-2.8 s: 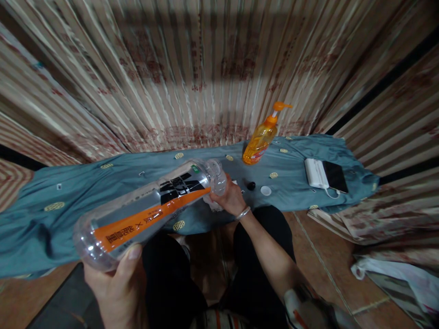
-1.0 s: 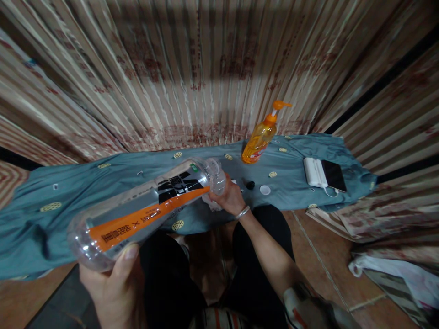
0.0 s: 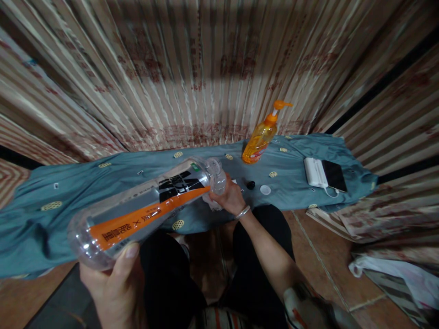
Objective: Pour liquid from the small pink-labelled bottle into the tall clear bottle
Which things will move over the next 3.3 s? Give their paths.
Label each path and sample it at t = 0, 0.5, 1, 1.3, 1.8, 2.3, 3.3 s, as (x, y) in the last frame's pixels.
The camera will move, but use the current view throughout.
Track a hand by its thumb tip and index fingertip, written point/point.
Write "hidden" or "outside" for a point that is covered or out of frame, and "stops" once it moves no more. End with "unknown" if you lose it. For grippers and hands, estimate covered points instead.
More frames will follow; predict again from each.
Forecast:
left hand: (141, 233)/(123, 222) (143, 233)/(121, 219) (145, 232)/(120, 220) (141, 233)/(117, 220) (142, 232)/(112, 213) (143, 230)/(116, 214) (143, 233)/(115, 216)

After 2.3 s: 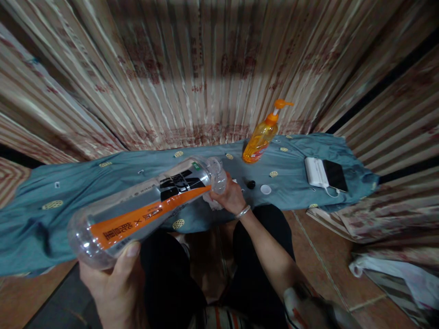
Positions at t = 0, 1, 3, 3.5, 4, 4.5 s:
tall clear bottle with orange and black label: (147, 207) (147, 207) (159, 205) (156, 205) (153, 206) (150, 205)
left hand: (144, 229)/(117, 213) (144, 232)/(116, 215) (138, 239)/(93, 219) unknown

